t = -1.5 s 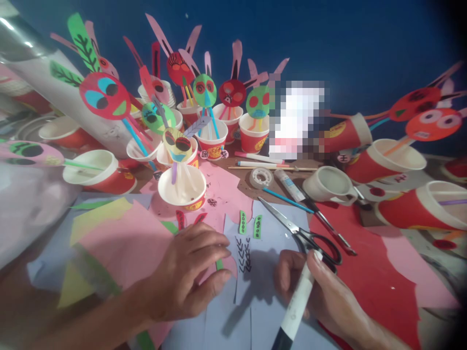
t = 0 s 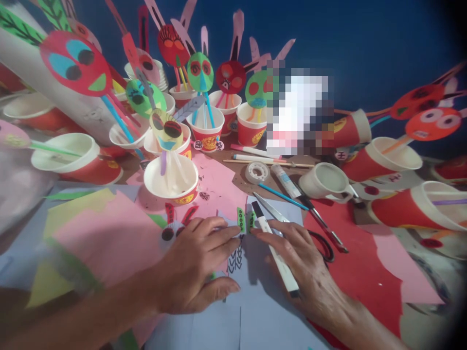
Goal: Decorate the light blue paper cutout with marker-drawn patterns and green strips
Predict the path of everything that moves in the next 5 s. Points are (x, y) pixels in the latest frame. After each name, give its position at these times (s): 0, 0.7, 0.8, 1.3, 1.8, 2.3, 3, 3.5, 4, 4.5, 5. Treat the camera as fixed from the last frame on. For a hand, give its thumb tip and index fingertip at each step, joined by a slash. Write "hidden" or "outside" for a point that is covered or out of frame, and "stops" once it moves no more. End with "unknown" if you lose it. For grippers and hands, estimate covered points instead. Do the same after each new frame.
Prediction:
white marker pen: (276, 249) (284, 247) (281, 251) (272, 250) (272, 249) (278, 251) (277, 247) (284, 247) stops
black marker cap: (258, 209) (264, 207) (260, 209) (254, 210) (256, 211) (257, 209) (258, 207) (262, 208) (267, 210) stops
green strip with black circles: (242, 221) (247, 225) (247, 226) (249, 224) stops
left hand: (242, 287)/(244, 243) (244, 300)/(249, 256) (243, 299)/(248, 257) (241, 306)/(249, 264) (250, 320)/(251, 266) (251, 321)/(251, 260) (250, 320)/(251, 262) stops
right hand: (275, 253)/(256, 236) (279, 252)/(264, 236) (277, 255)/(261, 238) (272, 253)/(254, 238) (272, 256)/(255, 237) (275, 255)/(258, 236) (277, 252)/(258, 234) (281, 251)/(263, 236) stops

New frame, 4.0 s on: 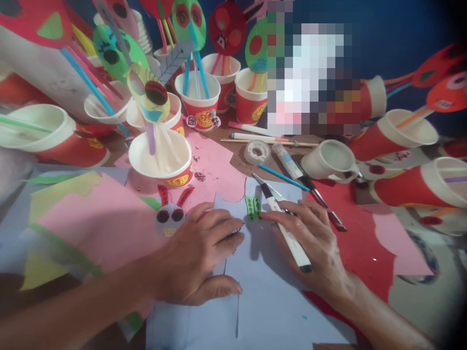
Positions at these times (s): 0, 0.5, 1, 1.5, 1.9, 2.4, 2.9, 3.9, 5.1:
white marker pen: (285, 227) (283, 227) (282, 229) (284, 230) (281, 253) (263, 262) (263, 260) (268, 258) (269, 258)
black marker cap: (266, 191) (267, 190) (265, 192) (266, 191) (254, 205) (244, 219) (245, 219) stops
light blue strip with leaf pattern: hidden hidden hidden hidden (224, 245) (230, 231) (229, 229) (231, 235) (233, 233)
left hand: (247, 296)/(248, 244) (248, 295)/(247, 245) (248, 295)/(247, 244) (245, 290)/(247, 244) (222, 259)/(240, 238) (213, 243)/(227, 246) (225, 249)/(234, 243) (223, 246)/(235, 240) (222, 261)/(235, 257)
right hand: (282, 229)/(266, 218) (278, 226)/(263, 215) (276, 228)/(263, 218) (277, 228)/(264, 218) (274, 250)/(256, 247) (260, 264)/(244, 267) (259, 264)/(244, 263) (261, 268)/(251, 269) (261, 270)/(254, 272)

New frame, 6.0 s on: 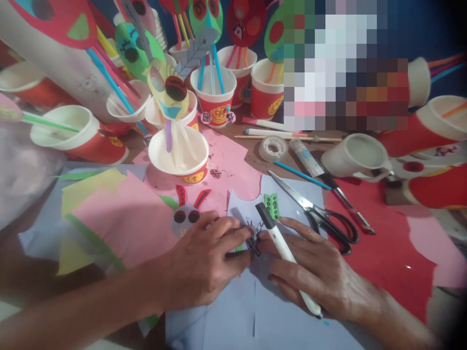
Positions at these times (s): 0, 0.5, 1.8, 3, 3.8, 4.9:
white marker pen: (287, 256) (301, 263) (291, 253) (301, 263) (295, 260) (313, 259)
black marker cap: (265, 216) (277, 219) (272, 209) (280, 217) (277, 214) (292, 201)
plain green paper strip: (240, 248) (240, 248) (240, 248) (240, 248) (237, 248) (254, 277)
left hand: (236, 260)/(249, 256) (234, 251)/(248, 255) (236, 256)/(249, 256) (239, 256)/(250, 259) (232, 242)/(234, 234) (228, 249)/(239, 256)
right hand: (278, 270)/(269, 268) (280, 280)/(285, 280) (273, 269)/(269, 258) (280, 281)/(278, 275) (287, 268)/(272, 273) (290, 267)/(280, 259)

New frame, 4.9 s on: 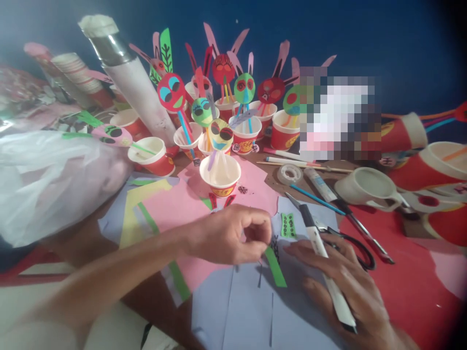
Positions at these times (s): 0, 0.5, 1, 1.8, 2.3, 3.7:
white marker pen: (325, 264) (312, 262) (280, 281) (289, 267) (301, 280) (308, 283)
black marker cap: (306, 216) (295, 219) (268, 246) (280, 237) (291, 245) (294, 233)
plain green paper strip: (275, 267) (278, 271) hidden hidden hidden (277, 286)
light blue bunny face cutout: (215, 224) (215, 224) (215, 224) (214, 226) (247, 227) (266, 214)
left hand: (255, 245)/(264, 249) (265, 260)/(284, 257) (182, 148)/(184, 167) (206, 235)/(215, 233) (227, 225)/(242, 229) (222, 241)/(228, 231)
right hand: (306, 272)/(296, 262) (291, 279)/(288, 276) (283, 298)/(266, 305) (288, 287)/(274, 290) (300, 297)/(286, 305) (292, 287)/(282, 289)

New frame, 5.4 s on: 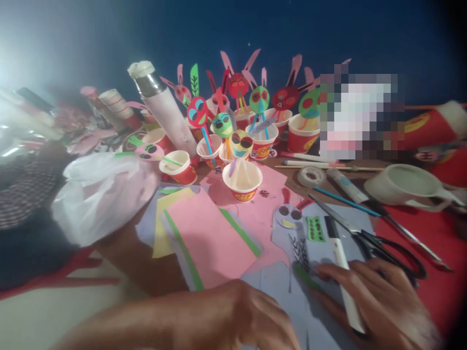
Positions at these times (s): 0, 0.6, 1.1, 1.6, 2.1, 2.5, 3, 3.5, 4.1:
white marker pen: (343, 272) (339, 271) (363, 272) (375, 286) (349, 284) (351, 280) (363, 265) (358, 267) (417, 278)
black marker cap: (332, 227) (327, 228) (340, 221) (366, 230) (339, 237) (339, 230) (358, 224) (353, 224) (339, 235)
plain green paper strip: (306, 277) (317, 278) (316, 278) (314, 277) (307, 276) (305, 273) (325, 259) (322, 254) (320, 249)
right hand: (321, 286)/(314, 271) (329, 285)/(314, 270) (332, 280)/(334, 268) (339, 293)/(338, 287) (335, 293)/(320, 289) (341, 293)/(323, 284) (356, 280)/(342, 266) (350, 276)/(337, 263) outside/(376, 259)

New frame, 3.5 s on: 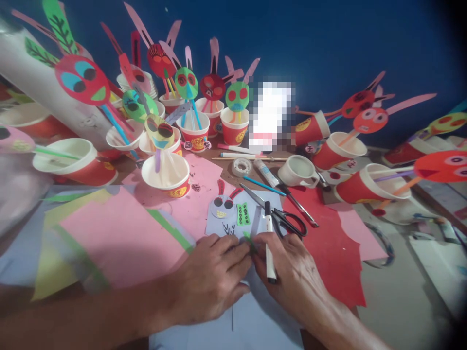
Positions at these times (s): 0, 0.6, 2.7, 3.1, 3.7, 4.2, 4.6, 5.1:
white marker pen: (269, 243) (298, 244) hidden (321, 240) (287, 253) (287, 255) (275, 258) (268, 261)
black marker cap: (268, 208) (256, 220) hidden hidden (248, 288) stops
left hand: (250, 285)/(252, 262) (261, 308)/(250, 263) (243, 280)/(225, 295) (246, 287)/(247, 290) (263, 293)/(250, 263) (259, 294)/(249, 265) (261, 297)/(246, 278) (258, 294)/(247, 273)
right hand: (264, 252)/(256, 244) (325, 255)/(279, 235) unknown

